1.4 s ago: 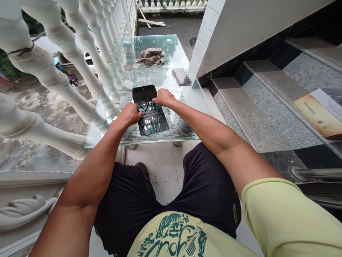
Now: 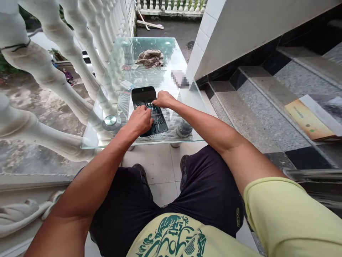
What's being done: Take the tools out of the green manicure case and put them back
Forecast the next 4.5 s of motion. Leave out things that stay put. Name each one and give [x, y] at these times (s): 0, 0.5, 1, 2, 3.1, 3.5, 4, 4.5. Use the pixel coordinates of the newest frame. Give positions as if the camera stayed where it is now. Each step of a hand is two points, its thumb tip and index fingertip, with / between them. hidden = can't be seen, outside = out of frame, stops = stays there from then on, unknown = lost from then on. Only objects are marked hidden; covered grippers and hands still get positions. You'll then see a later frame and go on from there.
large nail clipper: [155, 103] [152, 99] [160, 86] [167, 92] stops
medium nail clipper: [152, 106] [152, 106] [152, 106] [152, 106] [150, 82] [162, 90] [161, 90] [159, 91]
left hand: [151, 119]/[149, 116] [153, 121]/[150, 125] unknown
right hand: [154, 102]/[158, 104] [153, 97]/[154, 95] [157, 80]/[160, 82] [163, 87]/[166, 85] [147, 75]/[150, 75] [161, 90]/[162, 88] [152, 103]/[153, 103] [147, 105]/[149, 106]

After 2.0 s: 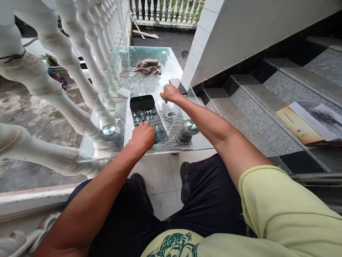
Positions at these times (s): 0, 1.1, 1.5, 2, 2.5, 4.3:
medium nail clipper: [151, 114] [149, 91] [161, 98] stops
right hand: [162, 96]/[165, 94] [147, 84]/[150, 84] [160, 98]/[161, 96] [151, 112]/[153, 111] [147, 114]/[148, 114] [140, 117]/[140, 114]

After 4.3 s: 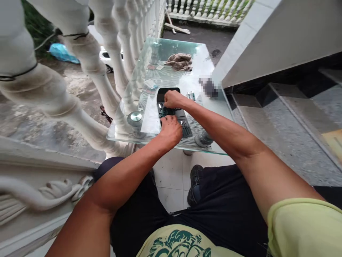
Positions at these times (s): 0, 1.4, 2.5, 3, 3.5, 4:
cuticle nipper: [166, 106] [168, 106] [162, 94] [178, 77] [153, 88] [154, 87]
small nail clipper: [171, 108] [171, 108] [171, 108] [171, 108] [172, 103] [173, 98]
right hand: [165, 109]/[165, 106] [172, 103]/[168, 106] [164, 92]/[165, 93] [174, 79]/[181, 76] [153, 91]/[154, 90] [172, 96]/[174, 99]

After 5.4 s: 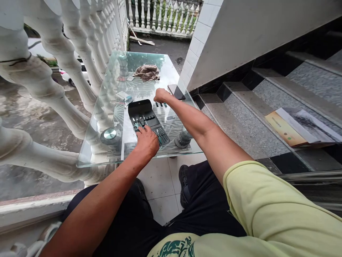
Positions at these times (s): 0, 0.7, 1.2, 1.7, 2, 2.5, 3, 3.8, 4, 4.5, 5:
left hand: [153, 140]/[150, 135] [153, 139]/[149, 135] [156, 136]/[148, 130] [143, 135]/[143, 135] [150, 139]/[146, 137] [150, 139]/[146, 137] [150, 140]/[146, 138] [161, 143]/[146, 133] [162, 144]/[148, 132] [173, 161]/[164, 143] [169, 158]/[164, 143]
right hand: [157, 102]/[158, 100] [145, 116]/[146, 116] [145, 126]/[148, 121] [148, 126]/[148, 122] [153, 132]/[152, 130] [160, 113]/[161, 110] [155, 105]/[156, 104] [142, 119]/[140, 120] [145, 124]/[144, 124] [144, 130]/[142, 125] [144, 130]/[143, 126]

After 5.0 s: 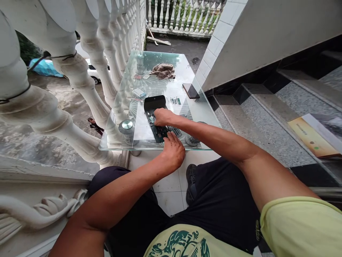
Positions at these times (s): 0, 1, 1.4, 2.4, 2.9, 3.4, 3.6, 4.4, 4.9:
small scissors: [153, 119] [154, 119] [155, 118] [146, 79] [152, 82] [136, 96] [138, 98] stops
left hand: [179, 151]/[176, 137] [179, 152]/[176, 138] [178, 155]/[176, 139] [156, 115]/[154, 116] [141, 99]/[140, 98] [128, 100]/[129, 100] [132, 102]/[132, 101] [150, 121]/[150, 124] [148, 125]/[149, 128]
right hand: [157, 124]/[156, 120] [158, 124]/[159, 121] [158, 122]/[159, 119] [152, 82]/[151, 82] [154, 84]/[154, 84] [142, 99]/[142, 101] [146, 90]/[146, 93] [165, 116]/[162, 118] [164, 119]/[163, 121]

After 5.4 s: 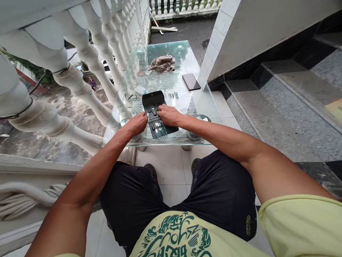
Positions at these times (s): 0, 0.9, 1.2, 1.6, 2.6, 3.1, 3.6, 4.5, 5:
slim metal manicure tool: [148, 115] [148, 114] [148, 116] [154, 116] [138, 96] [137, 96] [142, 94] stops
left hand: [145, 122]/[147, 125] [144, 120]/[147, 122] [148, 120]/[148, 117] [154, 118]/[151, 119] [141, 99]/[134, 98] [145, 96]/[142, 94] [147, 109]/[148, 109] [154, 123]/[149, 127] [154, 125]/[151, 126]
right hand: [162, 116]/[160, 118] [161, 119]/[160, 118] [161, 119]/[160, 118] [161, 120]/[160, 118] [160, 119]/[160, 119] [161, 119]/[159, 118] [166, 111]/[160, 112] [172, 126]/[174, 129] [169, 125]/[172, 128]

